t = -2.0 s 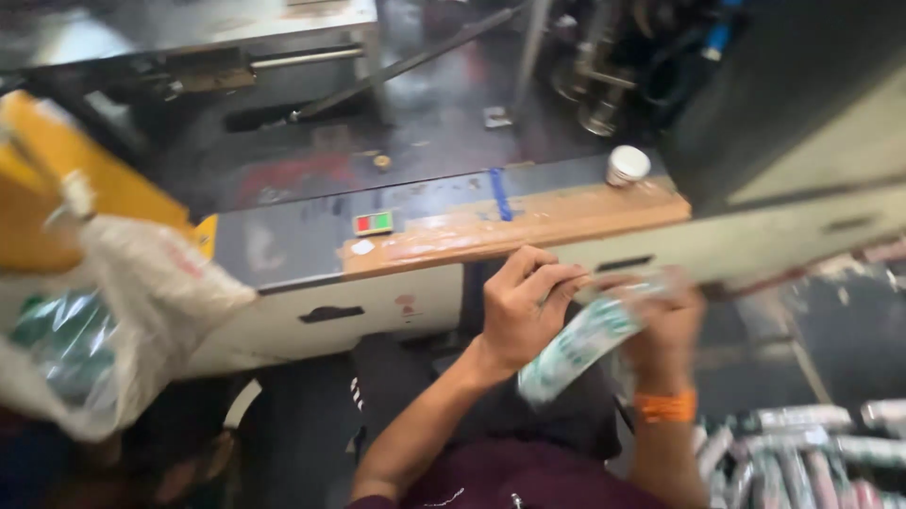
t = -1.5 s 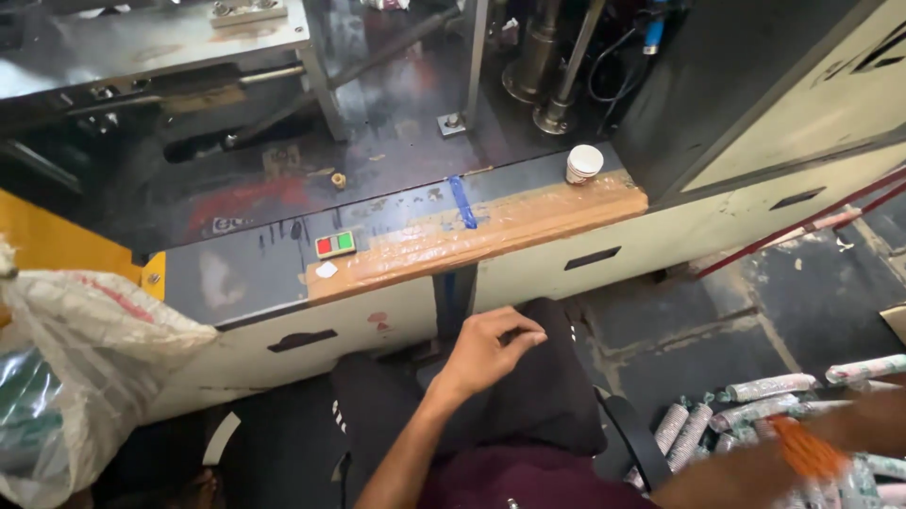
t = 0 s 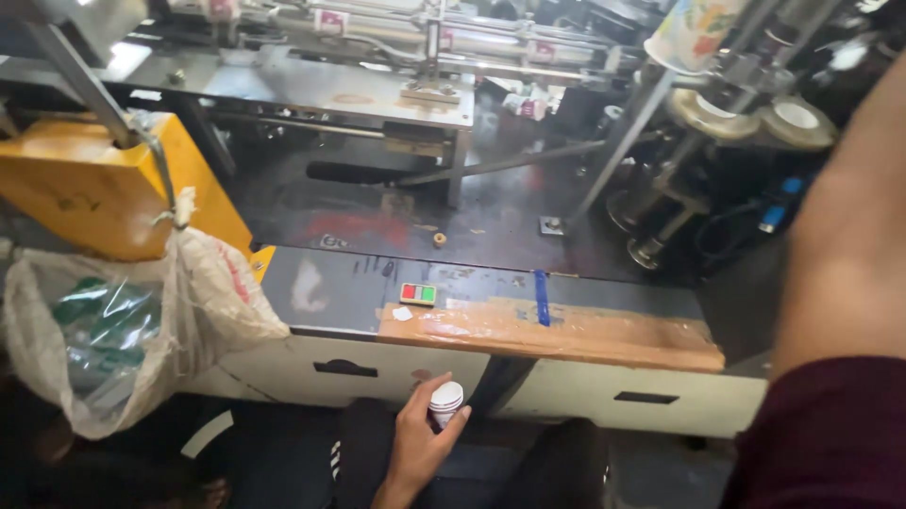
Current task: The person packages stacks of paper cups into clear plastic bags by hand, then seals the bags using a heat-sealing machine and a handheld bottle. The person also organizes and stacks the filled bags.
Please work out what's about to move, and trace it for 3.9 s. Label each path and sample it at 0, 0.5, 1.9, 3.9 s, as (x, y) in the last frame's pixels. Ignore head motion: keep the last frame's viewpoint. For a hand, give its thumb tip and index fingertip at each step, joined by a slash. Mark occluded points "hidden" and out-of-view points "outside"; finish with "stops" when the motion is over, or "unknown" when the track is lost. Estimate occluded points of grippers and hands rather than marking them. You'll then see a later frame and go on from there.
short stack of paper cups: (446, 403) (426, 335) hidden hidden
left hand: (464, 410)/(448, 377) (448, 348)/(427, 311) (584, 309)/(583, 300) (408, 426)/(403, 404)

